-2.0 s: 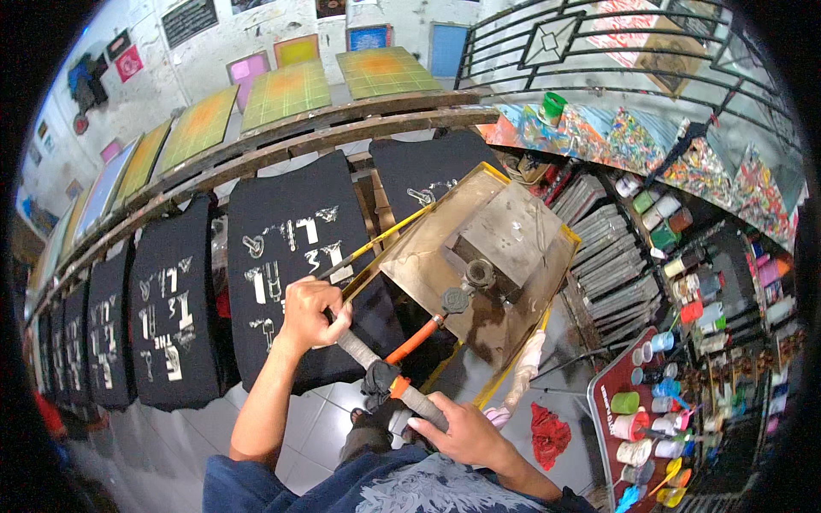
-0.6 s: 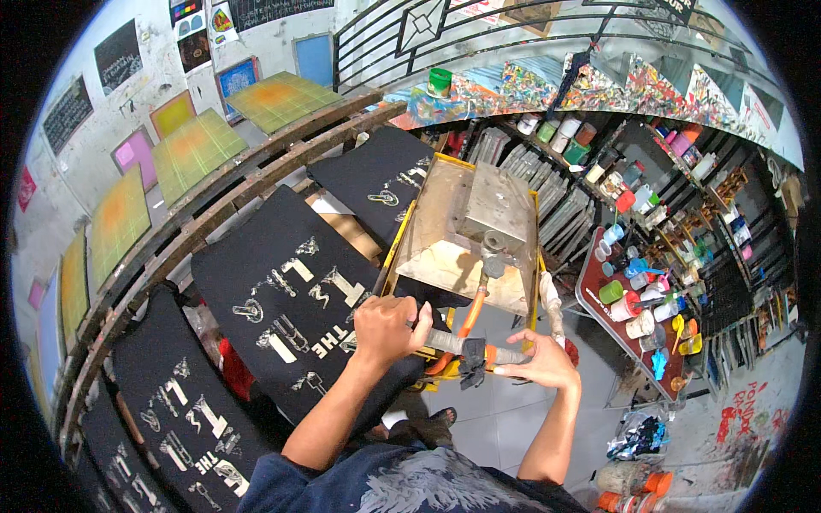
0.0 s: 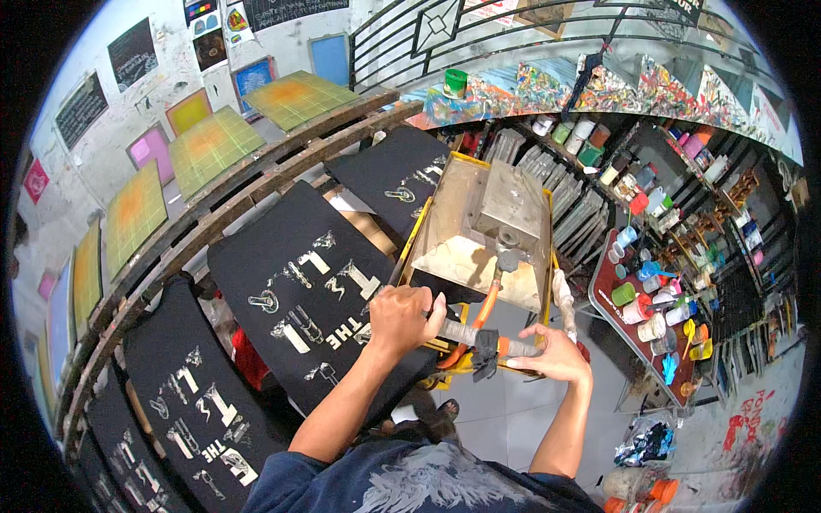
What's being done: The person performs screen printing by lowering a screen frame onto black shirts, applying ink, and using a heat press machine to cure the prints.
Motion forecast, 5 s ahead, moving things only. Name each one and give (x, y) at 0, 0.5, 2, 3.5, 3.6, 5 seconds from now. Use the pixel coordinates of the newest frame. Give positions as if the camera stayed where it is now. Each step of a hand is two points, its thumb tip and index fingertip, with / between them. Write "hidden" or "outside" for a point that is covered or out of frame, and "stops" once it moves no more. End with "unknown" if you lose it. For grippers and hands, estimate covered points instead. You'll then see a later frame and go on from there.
yellow-framed metal heat curing machine: (490, 244) (490, 244) (490, 258) (500, 290) (499, 290) (367, 279)
left hand: (441, 296)/(421, 313) (441, 296)/(421, 313) (443, 289)/(425, 296) (424, 278)/(402, 288) (425, 280)/(401, 291) (373, 394)/(376, 422)
right hand: (509, 367)/(525, 338) (509, 368)/(525, 337) (510, 351)/(517, 340) (512, 354)/(534, 341) (511, 355)/(534, 343) (449, 303)/(469, 288)

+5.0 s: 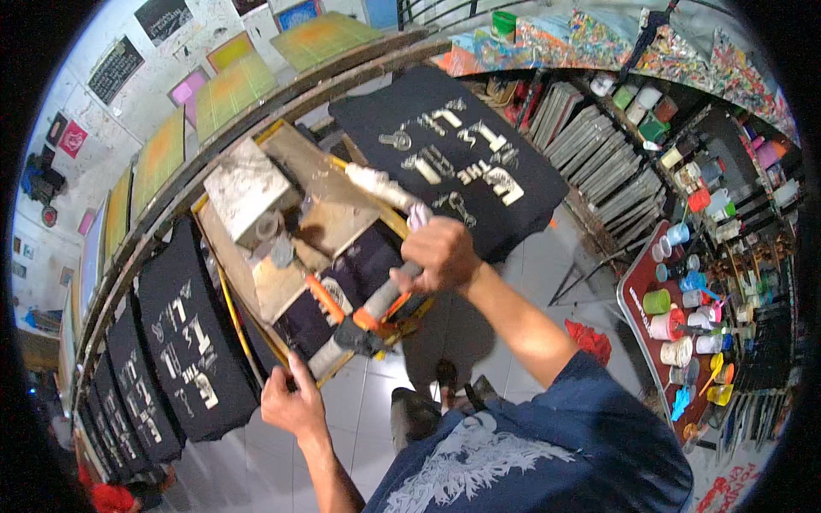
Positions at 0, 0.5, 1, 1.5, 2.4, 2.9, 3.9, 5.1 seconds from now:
yellow-framed metal heat curing machine: (298, 237) (292, 224) (296, 218) (309, 214) (298, 210) (286, 215) (297, 220) (309, 219)
left hand: (291, 354)/(292, 381) (292, 364)/(298, 391) (277, 385)/(292, 402) (275, 395)/(289, 416) (307, 330)/(322, 361) (314, 321)/(324, 358) (279, 362)/(295, 389) (270, 371)/(285, 389)
right hand: (389, 275)/(422, 261) (393, 279)/(427, 266) (391, 285)/(423, 275) (416, 321)/(436, 287) (305, 264)/(299, 255) (296, 249)/(296, 243) (350, 290)/(364, 278) (498, 220)/(518, 192)

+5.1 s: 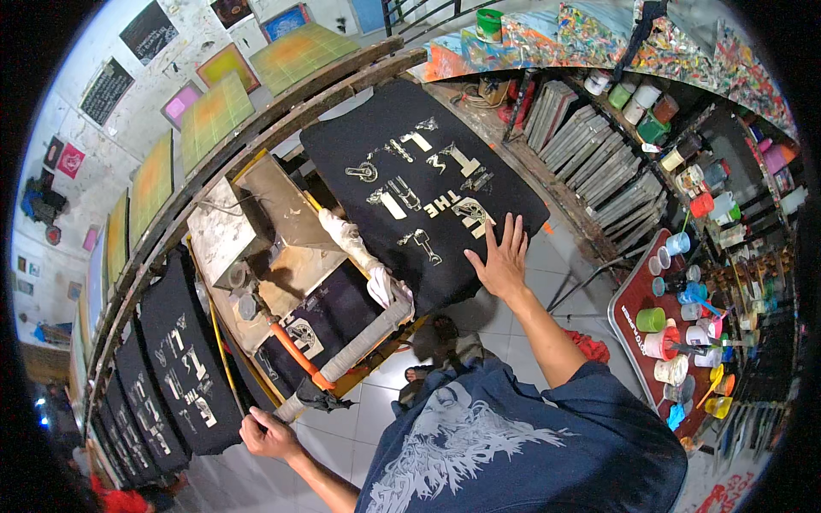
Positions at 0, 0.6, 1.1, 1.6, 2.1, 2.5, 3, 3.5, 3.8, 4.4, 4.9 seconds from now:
yellow-framed metal heat curing machine: (276, 267) (275, 265) (273, 266) (272, 265) (269, 264) (267, 265) (267, 264) (270, 268) (265, 276) (241, 308) (243, 310)
left hand: (250, 408)/(264, 422) (248, 410)/(262, 423) (248, 411)/(265, 427) (250, 412)/(267, 426) (250, 412)/(266, 426) (250, 414)/(268, 427) (251, 417)/(270, 429) (257, 416)/(273, 430) (261, 413)/(274, 429) (276, 390)/(282, 409) (280, 385)/(284, 400)
right hand: (469, 252)/(493, 220) (470, 252)/(493, 222) (452, 238)/(471, 202) (426, 248)/(431, 207) (394, 249)/(391, 213) (398, 221)/(402, 185) (405, 181)/(409, 143) (402, 172)/(407, 138) (367, 232)/(354, 165) (359, 313)/(356, 279) (384, 271)/(409, 274)

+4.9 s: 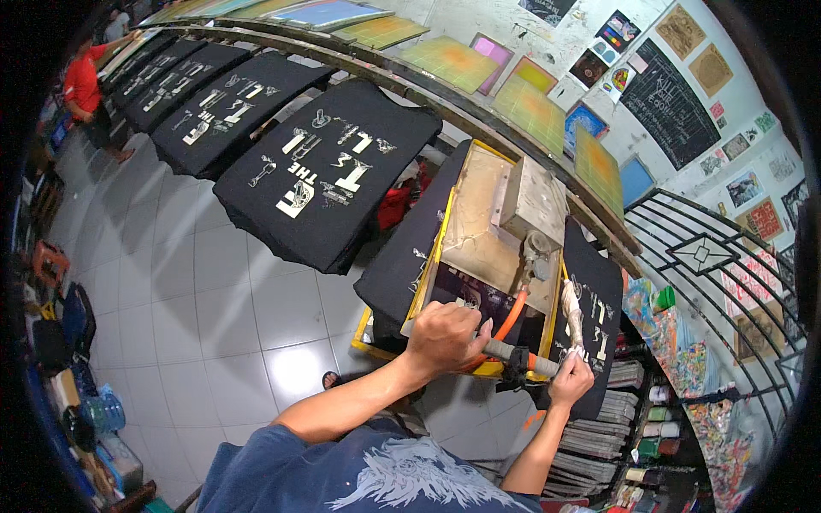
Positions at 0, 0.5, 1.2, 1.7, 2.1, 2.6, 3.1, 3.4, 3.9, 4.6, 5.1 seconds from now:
yellow-framed metal heat curing machine: (503, 250) (487, 246) (461, 214) (466, 216) (470, 216) (466, 217) (453, 218) stops
left hand: (489, 323)/(468, 330) (440, 297)/(418, 307) (343, 253)/(322, 267) (338, 257)/(314, 271) (331, 251)/(310, 274) (343, 252)/(321, 271) (363, 271)/(334, 281) stops
right hand: (573, 352)/(569, 366) (536, 359)/(534, 377) (425, 352)/(462, 361) (430, 364)/(453, 364) (433, 369)/(430, 357) (435, 367)/(441, 354) (437, 369)/(461, 339) (440, 365)/(466, 332) (436, 369)/(464, 334) (433, 369)/(462, 332) (437, 364)/(470, 333)

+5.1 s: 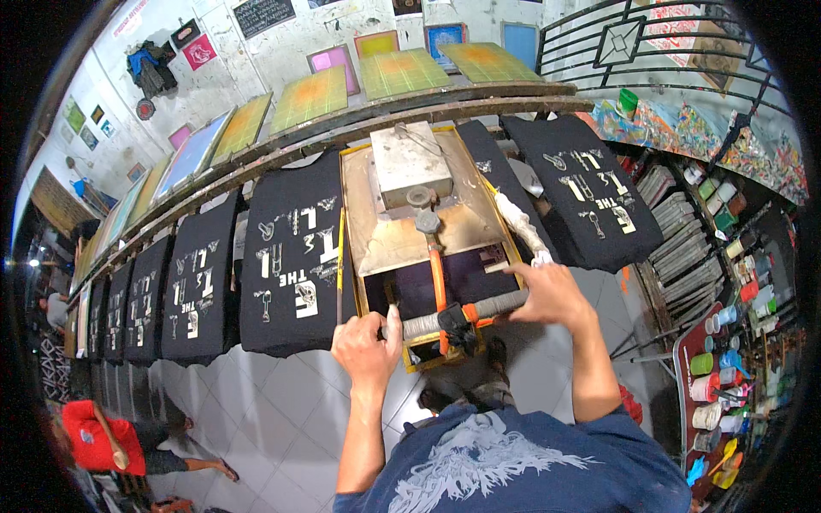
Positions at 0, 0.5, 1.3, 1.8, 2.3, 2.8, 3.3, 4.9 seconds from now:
yellow-framed metal heat curing machine: (421, 212) (429, 208) (440, 188) (450, 183) (455, 188) (461, 186) (483, 198) (516, 182)
left hand: (393, 308)/(380, 332) (465, 343)/(421, 335) (426, 313)/(383, 310) (416, 313)/(372, 313) (412, 318)/(363, 313) (469, 324)/(429, 327) (521, 321)/(484, 325) (547, 289)/(514, 290)
right hand: (509, 316)/(511, 273) (523, 279)/(553, 277) (500, 273)/(529, 282) (496, 276)/(523, 284) (493, 282)/(521, 287) (538, 271)/(563, 278) (588, 278)/(602, 284) (609, 246)/(618, 255)

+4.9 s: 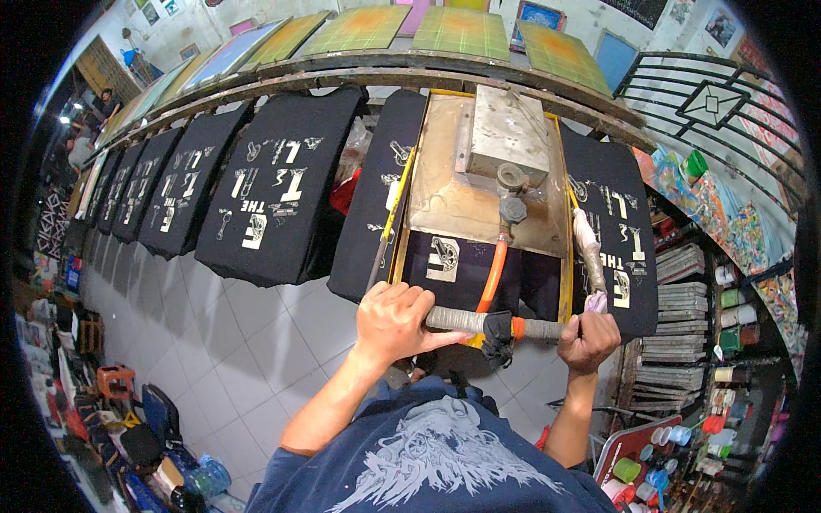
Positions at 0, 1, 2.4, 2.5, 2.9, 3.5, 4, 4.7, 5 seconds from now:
yellow-framed metal heat curing machine: (490, 192) (491, 189) (473, 189) (465, 190) (419, 197) (386, 176) (394, 175) stops
left hand: (465, 331)/(419, 317) (466, 332)/(416, 320) (430, 310)/(389, 281) (418, 310)/(380, 275) (402, 356)/(359, 334) (386, 330)/(335, 320) (388, 324)/(339, 313) stops
right hand: (573, 317)/(579, 332) (578, 312)/(583, 330) (544, 303)/(552, 322) (530, 306)/(540, 325) (523, 327)/(533, 345) (488, 294)/(508, 319) (506, 294)/(521, 314) stops

